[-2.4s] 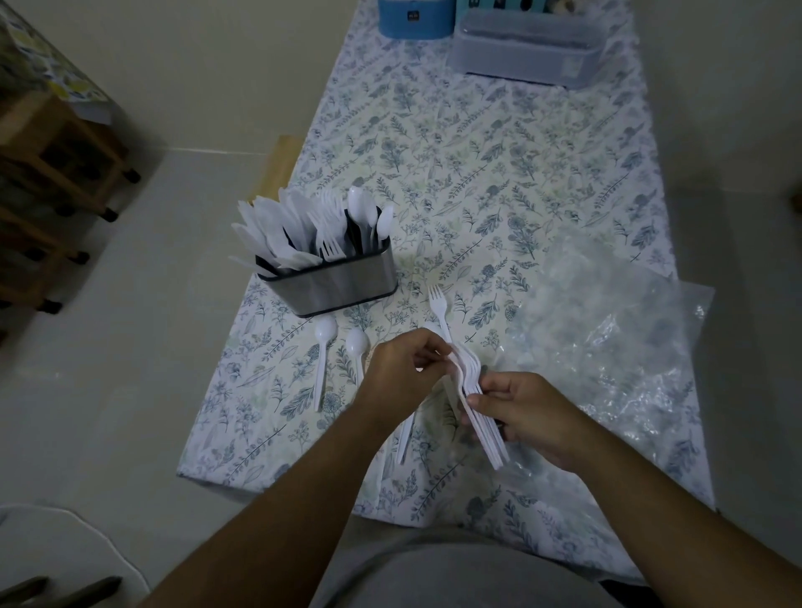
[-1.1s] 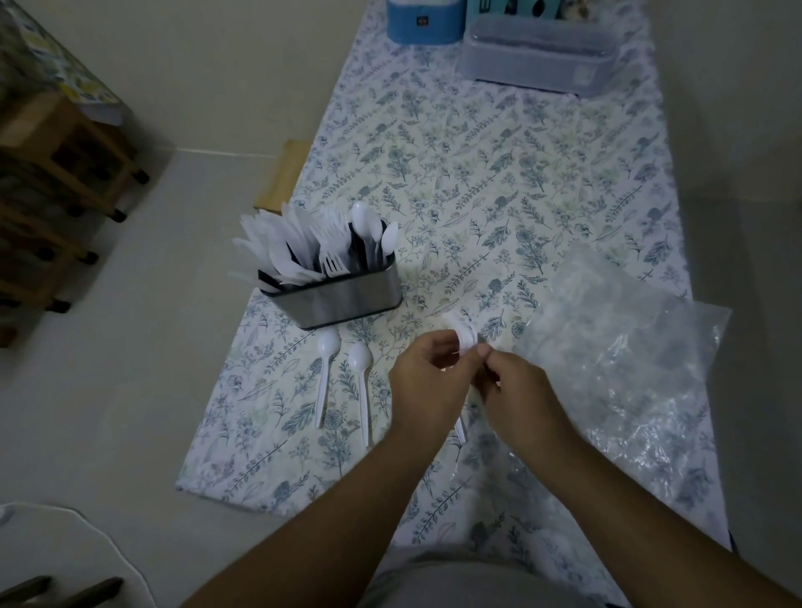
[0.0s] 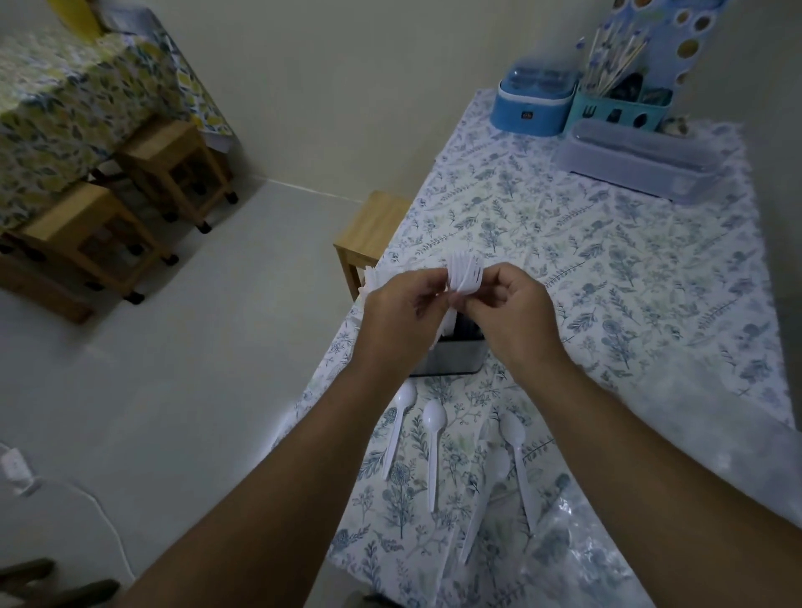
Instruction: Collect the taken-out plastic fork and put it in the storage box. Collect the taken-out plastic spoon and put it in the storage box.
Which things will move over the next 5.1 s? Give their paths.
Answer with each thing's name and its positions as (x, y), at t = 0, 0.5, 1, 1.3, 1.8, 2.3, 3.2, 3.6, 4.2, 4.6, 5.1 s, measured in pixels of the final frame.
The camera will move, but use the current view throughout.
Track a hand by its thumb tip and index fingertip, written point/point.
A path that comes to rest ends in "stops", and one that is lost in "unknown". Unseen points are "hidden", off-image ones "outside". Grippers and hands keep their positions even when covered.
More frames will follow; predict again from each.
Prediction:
bunch of white plastic forks: (459, 286) (455, 295) (454, 289) (447, 308) stops
white plastic spoon: (397, 426) (397, 426) (397, 426) (397, 426) (399, 402) (471, 474) (527, 535) (557, 536) (564, 531) (572, 514) (554, 502)
white plastic spoon: (434, 451) (434, 451) (434, 451) (434, 451) (434, 451) (434, 451) (535, 533) hidden hidden hidden hidden
white plastic spoon: (485, 499) (485, 499) (485, 499) (485, 499) (485, 499) hidden hidden (488, 500) (569, 523) hidden hidden
left hand: (450, 296)/(456, 274) (453, 287)/(462, 268) (450, 296)/(450, 285) (439, 309)/(435, 281) (403, 404)/(398, 396) (464, 496)/(470, 495) (534, 485)/(545, 496) (508, 473)/(490, 467) (532, 455)/(532, 467) (537, 441)/(525, 446) (555, 462)/(554, 459)
right hand: (452, 300)/(465, 288) (458, 290)/(455, 271) (459, 296)/(452, 284) (461, 317)/(467, 303) (467, 396)/(464, 391) (474, 453)/(473, 446) (537, 505)/(540, 466) (552, 515)/(559, 478) (558, 506)/(564, 468) (570, 490)/(580, 458) (563, 489)/(564, 459)

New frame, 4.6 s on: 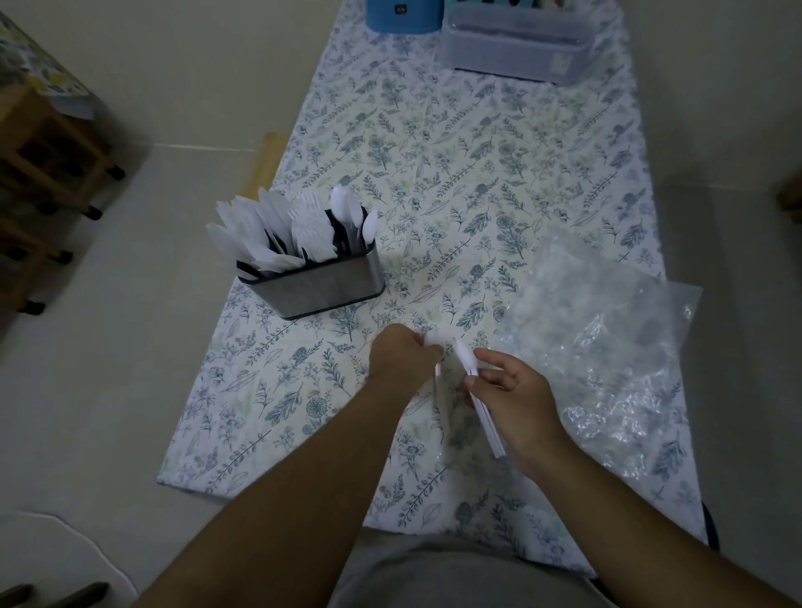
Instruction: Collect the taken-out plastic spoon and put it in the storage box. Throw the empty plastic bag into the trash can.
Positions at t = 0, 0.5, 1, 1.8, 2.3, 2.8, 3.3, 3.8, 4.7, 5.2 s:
white plastic spoon: (481, 401) (461, 395) (360, 191) (362, 219) hidden hidden hidden hidden hidden hidden
clear plastic bag: (591, 357) (591, 357) (591, 357) (591, 357) (539, 428) (535, 424) (536, 422) (532, 470) (713, 534) (725, 556)
left hand: (440, 345)/(428, 352) (447, 357)/(448, 355) (339, 176)/(339, 142) (470, 348)/(484, 324) (507, 429)/(516, 395) (542, 374)/(530, 292) (501, 354)/(479, 337) (484, 372)/(469, 379) (748, 541)/(760, 518) (739, 533)/(728, 530)
right hand: (468, 380)/(473, 349) (457, 380)/(455, 353) (368, 181)/(365, 148) (514, 333)/(505, 324) (576, 457)/(579, 408) (586, 392)/(594, 323) (643, 404)/(653, 395) (659, 429)/(649, 439) outside outside/(776, 595)

